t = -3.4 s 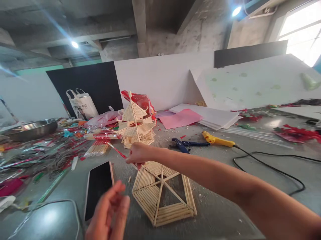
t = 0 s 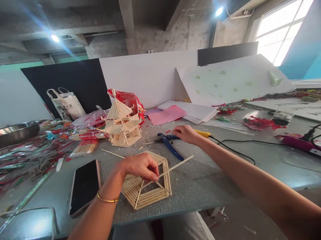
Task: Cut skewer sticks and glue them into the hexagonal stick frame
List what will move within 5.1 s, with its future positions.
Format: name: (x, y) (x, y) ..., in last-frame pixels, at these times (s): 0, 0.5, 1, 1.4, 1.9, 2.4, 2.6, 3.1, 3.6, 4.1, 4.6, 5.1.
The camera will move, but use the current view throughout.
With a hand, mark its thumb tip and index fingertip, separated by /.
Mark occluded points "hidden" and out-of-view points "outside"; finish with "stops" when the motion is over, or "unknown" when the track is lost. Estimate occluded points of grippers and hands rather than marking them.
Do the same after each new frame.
wooden skewer stick: (170, 171) (169, 173) (160, 159) (155, 135) (151, 147) (153, 143) stops
smartphone in pink case: (85, 187) (85, 187) (85, 187) (91, 181) (83, 186) (87, 186) (87, 186) (91, 185) stops
left hand: (158, 182)/(157, 182) (160, 184)/(159, 184) (153, 170)/(154, 173) (101, 167)/(90, 162) (96, 167)/(90, 161) (81, 188)/(63, 186) (86, 190)/(72, 182) (87, 182)/(79, 173) (75, 180)/(74, 179) (82, 180)/(76, 178) (88, 180)/(80, 174) (92, 176)/(79, 168)
right hand: (172, 131)/(176, 136) (172, 134)/(176, 137) (168, 143)/(169, 147) (167, 135)/(171, 141) (165, 143)/(170, 148) stops

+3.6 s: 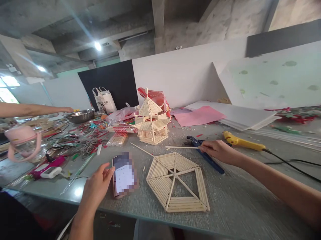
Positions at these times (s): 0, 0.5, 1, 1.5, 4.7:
wooden skewer stick: (183, 147) (183, 147) (182, 148) (183, 148) (75, 152)
left hand: (112, 168)/(110, 166) (117, 169)/(112, 166) (122, 170)/(114, 163) (124, 167)/(114, 157) (77, 157)/(80, 168)
right hand: (199, 147)/(205, 154) (199, 148)/(205, 154) (199, 148)/(205, 154) (199, 148)/(205, 154) (169, 175)/(169, 182)

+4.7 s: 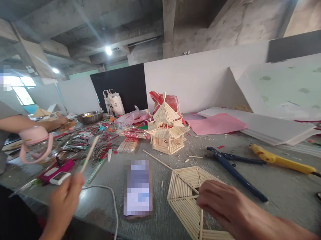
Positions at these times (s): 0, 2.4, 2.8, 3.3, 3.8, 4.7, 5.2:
wooden skewer stick: (87, 160) (127, 136) (130, 138) (135, 139) (136, 142) (128, 134) (128, 134)
pink paper sheet: (217, 124) (228, 156) (231, 159) stops
left hand: (89, 167)/(91, 179) (124, 144)/(121, 155) (126, 144)/(122, 155) (129, 146)/(128, 157) (130, 146)/(128, 158) (122, 143)/(122, 153) (122, 143)/(123, 153)
right hand: (204, 204)/(204, 213) (221, 177)/(219, 181) (196, 215)/(201, 217) (164, 224)/(145, 205) (162, 206)/(143, 195) (162, 203)/(146, 190) (160, 203)/(147, 193)

